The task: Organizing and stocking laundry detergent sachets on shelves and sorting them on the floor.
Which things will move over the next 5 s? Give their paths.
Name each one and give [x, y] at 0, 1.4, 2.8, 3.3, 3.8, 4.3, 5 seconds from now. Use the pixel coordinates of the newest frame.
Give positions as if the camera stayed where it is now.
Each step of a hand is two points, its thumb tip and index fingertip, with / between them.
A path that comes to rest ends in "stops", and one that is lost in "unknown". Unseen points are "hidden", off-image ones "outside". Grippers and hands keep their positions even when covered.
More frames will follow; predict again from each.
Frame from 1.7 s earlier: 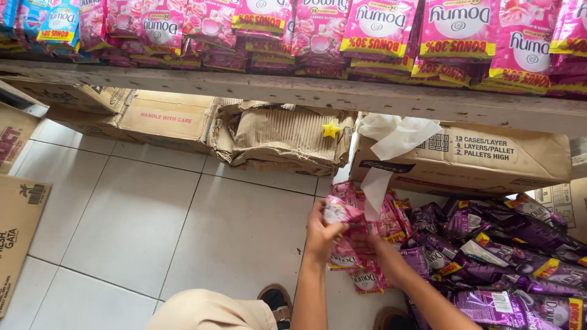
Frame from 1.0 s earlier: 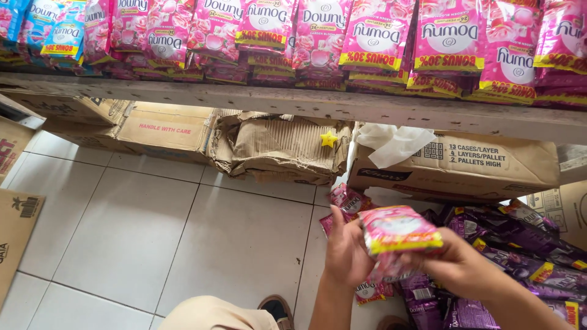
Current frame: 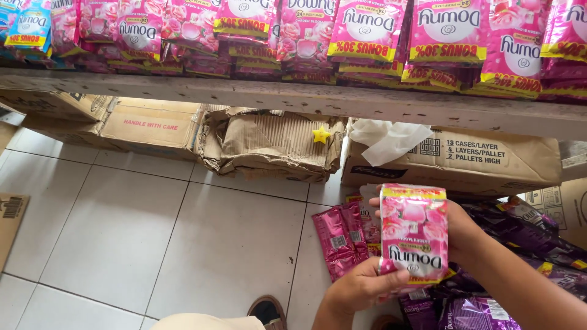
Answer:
pink Downy sachet bundle: [414, 235] [407, 208] [405, 229] [432, 229] [421, 226] [461, 193] [387, 214]
left hand: [403, 274]/[418, 272] [380, 276]/[390, 268] [396, 263]/[398, 251] [401, 274]/[390, 244] [382, 274]/[382, 241] [391, 268]/[390, 266] [388, 270]/[399, 261]
right hand: [412, 195]/[384, 191] [428, 201]/[417, 191] [448, 236]/[434, 217] [481, 185]/[479, 171] [486, 179]/[473, 169] unknown

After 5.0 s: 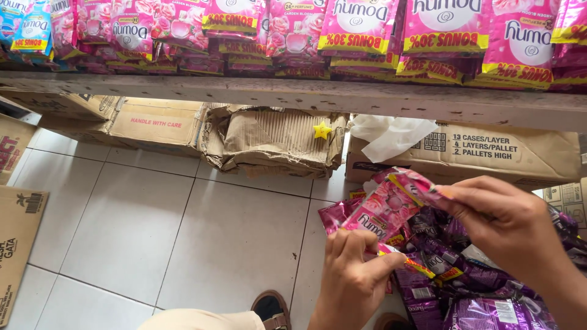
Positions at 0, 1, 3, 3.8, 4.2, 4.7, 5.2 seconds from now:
pink Downy sachet bundle: [390, 209] [385, 247] [466, 214] [424, 219] [431, 189] [435, 187] [494, 163]
pink Downy sachet strip with barcodes: [338, 216] [338, 216] [338, 216] [338, 216] [338, 216] [338, 216] [365, 215]
left hand: [391, 266]/[402, 257] [400, 254]/[394, 235] [391, 183]/[398, 179] [411, 194]/[418, 185] [402, 204]/[411, 162] [425, 193]/[408, 178] [379, 199]/[387, 237]
right hand: [451, 203]/[444, 189] [410, 261]/[395, 241] unknown

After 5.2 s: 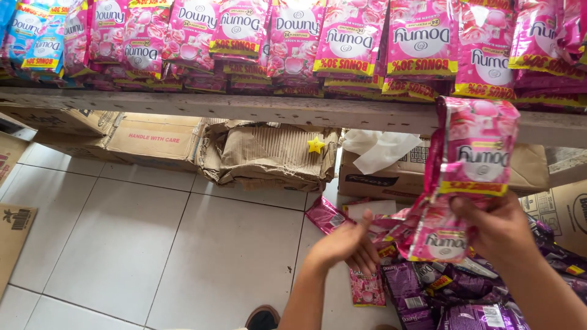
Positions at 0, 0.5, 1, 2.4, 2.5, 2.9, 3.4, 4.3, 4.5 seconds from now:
pink Downy sachet bundle: [468, 174] [445, 234] [448, 248] [460, 207] [469, 203] [509, 196] [501, 209] [450, 245] [432, 258]
pink Downy sachet strip with barcodes: [353, 225] [376, 235] [371, 249] [371, 243] [374, 252] [378, 247] [394, 242] [371, 241] [366, 243]
left hand: [367, 210]/[377, 247] [364, 217]/[377, 216] [345, 225]/[353, 218] [355, 218]/[363, 217] [359, 228]/[370, 230] [375, 239]/[384, 245] [365, 228]/[387, 227] [369, 223]/[382, 229] [369, 229]/[378, 227]
right hand: [456, 206]/[459, 189] [476, 265]/[455, 232] [490, 276]/[466, 241] [470, 227]/[463, 214] [482, 227]/[476, 214] [513, 233]/[509, 222] [520, 251]/[506, 222] [467, 270]/[445, 241] [462, 284]/[434, 244]

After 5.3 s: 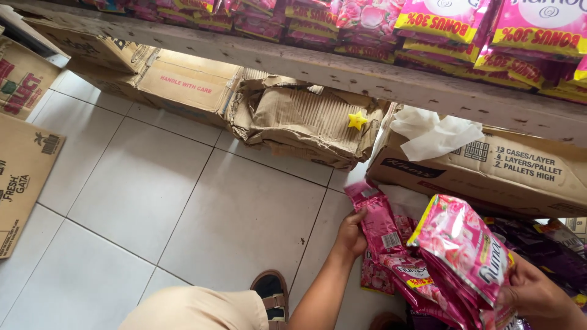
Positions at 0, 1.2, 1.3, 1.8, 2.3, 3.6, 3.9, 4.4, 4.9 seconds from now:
pink Downy sachet bundle: [460, 261] [516, 188] [511, 192] [508, 191] [519, 195] [452, 216] [435, 210] [400, 198] [413, 221]
pink Downy sachet strip with barcodes: [387, 238] [423, 229] [420, 214] [377, 226] [376, 226] [393, 207] [382, 193] hidden hidden
left hand: [364, 207]/[373, 203] [436, 259]/[440, 225] [425, 250]/[428, 210] [370, 212]/[351, 214] [392, 218]/[407, 249] [388, 205]/[397, 194] [366, 178]/[388, 164] [407, 207]/[396, 177] [420, 217]/[407, 172]
right hand: [497, 295]/[475, 249] [509, 209]/[511, 196] [506, 214]/[510, 206] [507, 220]/[512, 218] [512, 223]/[520, 213] [470, 233]/[459, 213] [453, 234]/[447, 217] [413, 228]/[429, 176] [410, 256]/[411, 221]

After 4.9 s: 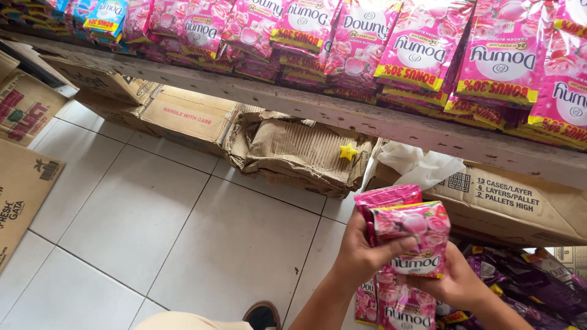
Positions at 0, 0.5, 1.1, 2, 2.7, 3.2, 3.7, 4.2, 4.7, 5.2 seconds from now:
pink Downy sachet bundle: [408, 248] [435, 248] [419, 256] [463, 204] outside outside outside outside stops
pink Downy sachet strip: [367, 298] [367, 298] [367, 298] [367, 298] [367, 298] [367, 298] [367, 298] [367, 298] [367, 298] [422, 274]
left hand: [412, 243]/[399, 200] [373, 221]/[358, 180] [392, 233]/[412, 223] [459, 192]/[436, 158] outside outside [577, 86]/[563, 30] [518, 139]/[505, 88] [366, 274]/[349, 268] [383, 266]/[378, 265]
right hand: [407, 283]/[407, 248] [441, 288]/[438, 257] [419, 266]/[426, 225] [474, 269]/[472, 216] outside [554, 113]/[580, 65] [560, 118]/[576, 81] [550, 153]/outside [424, 268]/[420, 253] [400, 279]/[405, 259]

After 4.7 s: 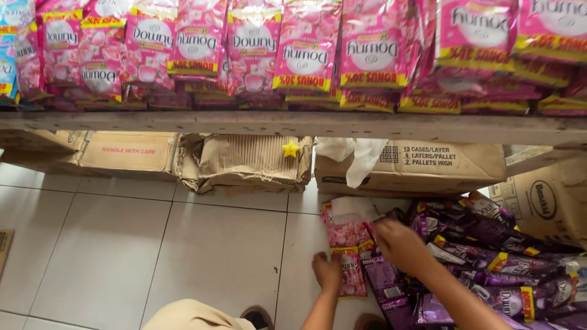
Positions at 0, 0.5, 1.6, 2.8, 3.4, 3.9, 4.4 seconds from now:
pink Downy sachet strip: [347, 249] [354, 246] [342, 220] [327, 244] [324, 243] [325, 240] [320, 234]
left hand: [339, 253]/[324, 252] [350, 243]/[346, 242] [369, 252]/[355, 213] [311, 238]/[328, 232] [260, 213]/[289, 197] [305, 222]/[310, 206] [310, 225]/[311, 214]
right hand: [378, 237]/[373, 224] [365, 250]/[366, 231] [363, 235]/[347, 208] [358, 192]/[341, 219] [350, 283]/[338, 268] [339, 263]/[326, 240] [344, 245]/[334, 225]

